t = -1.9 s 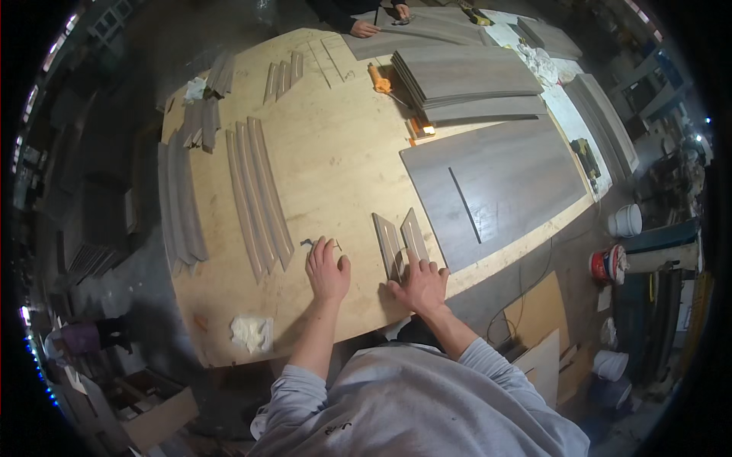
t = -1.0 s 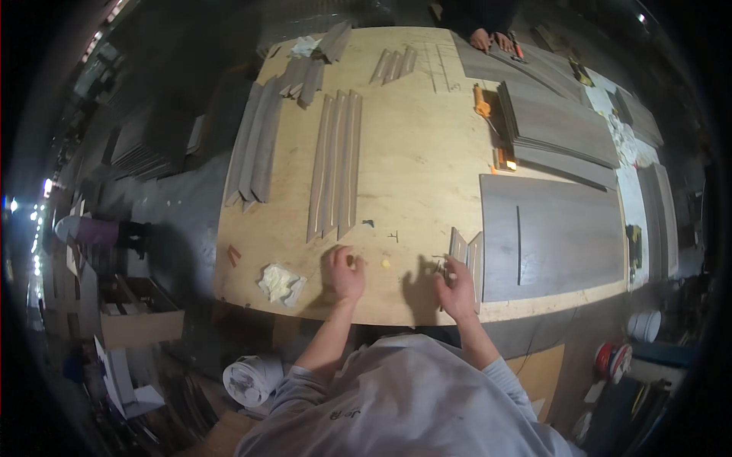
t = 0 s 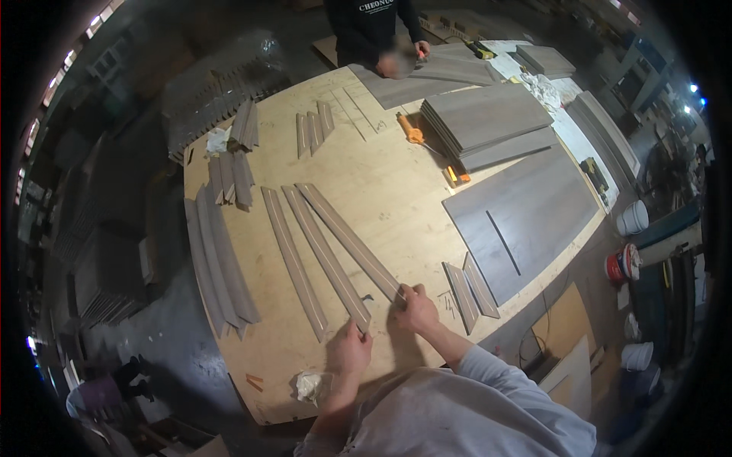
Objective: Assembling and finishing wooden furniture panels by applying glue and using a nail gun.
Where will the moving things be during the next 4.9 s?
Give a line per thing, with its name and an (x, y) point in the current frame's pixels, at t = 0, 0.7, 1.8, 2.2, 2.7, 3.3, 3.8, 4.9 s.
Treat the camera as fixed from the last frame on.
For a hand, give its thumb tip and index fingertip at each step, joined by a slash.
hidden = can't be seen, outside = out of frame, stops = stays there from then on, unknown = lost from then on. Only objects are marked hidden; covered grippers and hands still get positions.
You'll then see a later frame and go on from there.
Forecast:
long mitered wooden strip: (350, 241) (396, 173) (400, 162) stops
long mitered wooden strip: (324, 257) (382, 181) (384, 161) stops
long mitered wooden strip: (292, 263) (292, 263) (373, 245) (388, 245) (407, 245) (413, 266) stops
long mitered wooden strip: (228, 258) (228, 258) (228, 258) (223, 246) (238, 249) (379, 279) stops
left hand: (369, 335)/(356, 322) (398, 258)/(390, 237) (280, 289)/(258, 280) (250, 297)/(235, 289) (269, 318)/(268, 318) (401, 341)/(390, 328) (378, 356)/(372, 345) (378, 368)/(376, 359)
right hand: (399, 313)/(404, 287) (411, 241)/(426, 219) (395, 304)/(409, 274) (408, 295)/(421, 265) (424, 292)/(438, 263) (434, 316)/(445, 287) (436, 330)/(444, 305) (439, 329)/(436, 316)

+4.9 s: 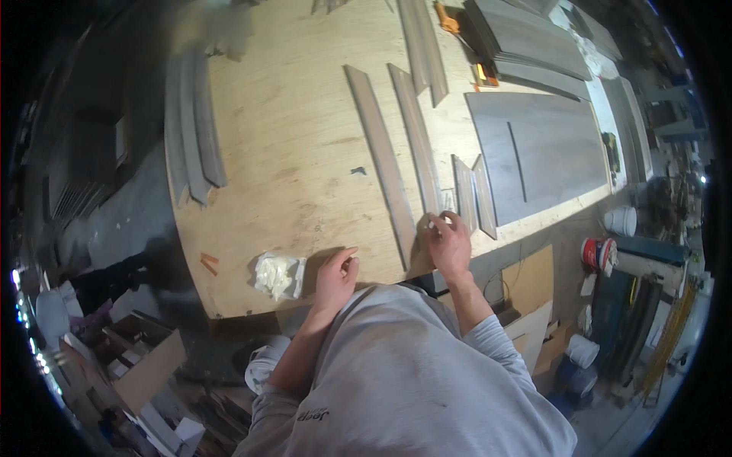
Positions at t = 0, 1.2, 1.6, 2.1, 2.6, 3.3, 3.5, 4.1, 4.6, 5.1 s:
cream-colored glue bag: (274, 275) (319, 236) (359, 200) (421, 177) (406, 123) (386, 79) (385, 80) (403, 115) (425, 187) (439, 260)
left hand: (358, 261)/(357, 249) (323, 261)/(306, 243) (366, 217)/(360, 200) (349, 189)/(342, 169) (286, 157)/(265, 142) (288, 157)/(265, 141) (288, 157)/(265, 141) (287, 155)/(266, 140) (286, 153)/(265, 137) (284, 150)/(263, 136)
right hand: (434, 233)/(435, 216) (321, 232)/(314, 217) (368, 206)/(368, 185) (414, 172)/(408, 164) (405, 106)/(395, 112) (374, 65)/(385, 71) (375, 67)/(386, 74) (393, 101)/(403, 110) (414, 174)/(421, 181) (429, 248)/(433, 253)

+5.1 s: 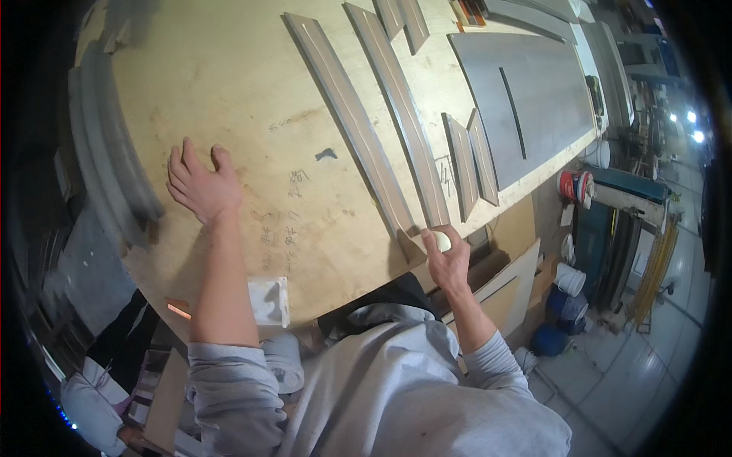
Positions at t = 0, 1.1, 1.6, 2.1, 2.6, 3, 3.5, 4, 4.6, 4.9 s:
long mitered wooden strip: (405, 114) (405, 114) (405, 114) (377, 121) (339, 129) (513, 34) (543, 84) (534, 73) stops
cream-colored glue bag: (436, 242) (379, 297) (252, 295) (260, 306) stops
left hand: (215, 148)/(185, 139) (399, 306)/(386, 289) (247, 319)/(234, 312) (423, 179)/(396, 154) (391, 147)/(368, 133) (581, 126)/(562, 79) (574, 120)/(580, 99) (548, 94)/(546, 73) (534, 91)/(531, 72) (530, 88)/(525, 68)
right hand: (423, 231)/(427, 234) (422, 303)/(385, 259) (438, 277)/(428, 245) (474, 263)/(472, 249) (551, 217)/(547, 210) (590, 155)/(583, 130) (587, 113)/(587, 94) (573, 77)/(575, 67) (565, 74)/(563, 67) (565, 72)/(564, 68)

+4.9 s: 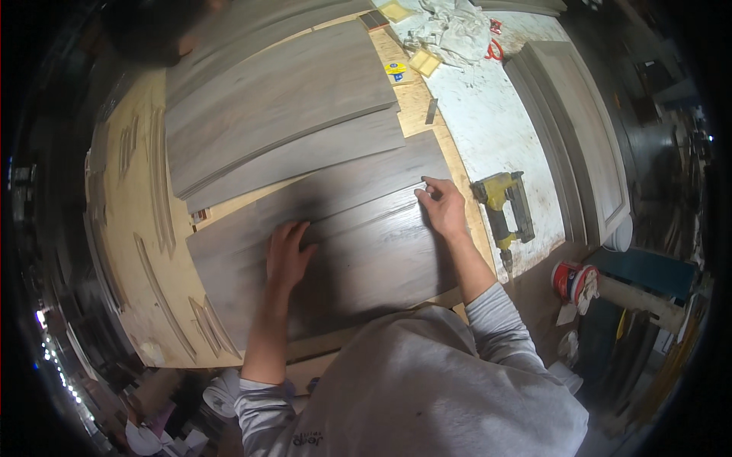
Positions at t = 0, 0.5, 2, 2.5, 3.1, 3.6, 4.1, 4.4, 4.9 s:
long mitered wooden strip: (332, 225) (323, 227) (302, 238) (302, 238) (302, 238) (318, 221) (324, 230) stops
short mitered wooden strip: (206, 328) (206, 328) (206, 328) (206, 322) (343, 317) (436, 226) (436, 221) stops
left hand: (313, 248)/(304, 224) (318, 243)/(307, 220) (232, 289)/(220, 280) (229, 342)/(217, 333) (328, 353)/(326, 327) (391, 221)/(389, 192) (398, 217)/(397, 191) stops
right hand: (418, 192)/(426, 181) (421, 185)/(428, 175) (444, 175)/(451, 164) (344, 289)/(347, 272) (355, 306)/(351, 283) (425, 235)/(441, 215) (418, 226)/(434, 206) stops

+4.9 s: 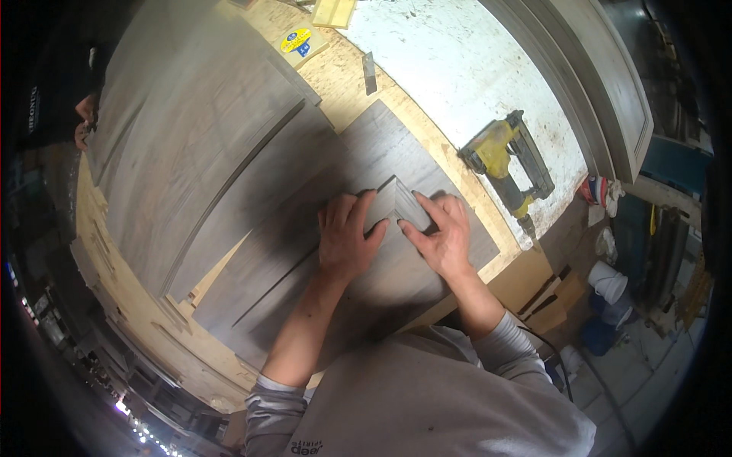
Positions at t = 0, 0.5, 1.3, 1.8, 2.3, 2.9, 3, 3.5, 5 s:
long mitered wooden strip: (313, 260) (307, 252) (305, 236) stops
long mitered wooden strip: (205, 363) (205, 363) (200, 346) (206, 345) (388, 360) (378, 323) (380, 321) (385, 308) (361, 324)
left hand: (383, 225)/(372, 194) (381, 214)/(367, 183) (244, 370)/(233, 373) (263, 383)/(259, 374) (335, 375)/(330, 359) (354, 341)/(354, 329) (356, 343)/(354, 328) (356, 332)/(348, 314) (332, 345)/(308, 336)
right hand: (407, 225)/(418, 197) (402, 218)/(417, 186) (429, 270)/(458, 235) (303, 391)/(284, 365) (409, 343)/(405, 316) (417, 303)/(419, 299) (429, 296)/(435, 291) (434, 270)/(438, 275) (463, 251)/(463, 258)

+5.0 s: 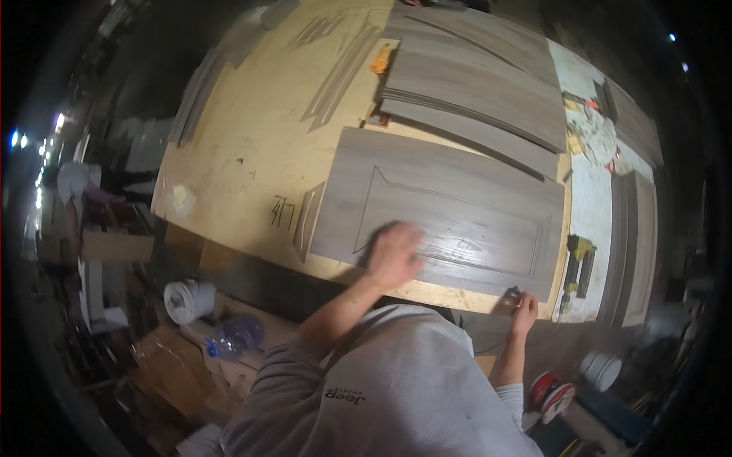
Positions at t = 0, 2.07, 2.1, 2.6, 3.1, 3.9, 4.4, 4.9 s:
short mitered wooden strip: (308, 221) (366, 199) (368, 200) (371, 200) (371, 199) (368, 200) (368, 209) (367, 209)
left hand: (414, 258)/(414, 233) (377, 217)/(360, 203) (378, 218)/(361, 203) (381, 218)/(365, 203) (383, 216)/(366, 205) (381, 228)/(362, 207) (370, 265)/(364, 238) (369, 261)/(362, 237)
right hand: (525, 288)/(518, 295) (396, 184)/(397, 167) (395, 185)/(394, 168) (394, 189)/(392, 172) (395, 191)/(393, 173) (389, 187)/(393, 172) (385, 183)/(389, 171) (386, 181)/(390, 169)

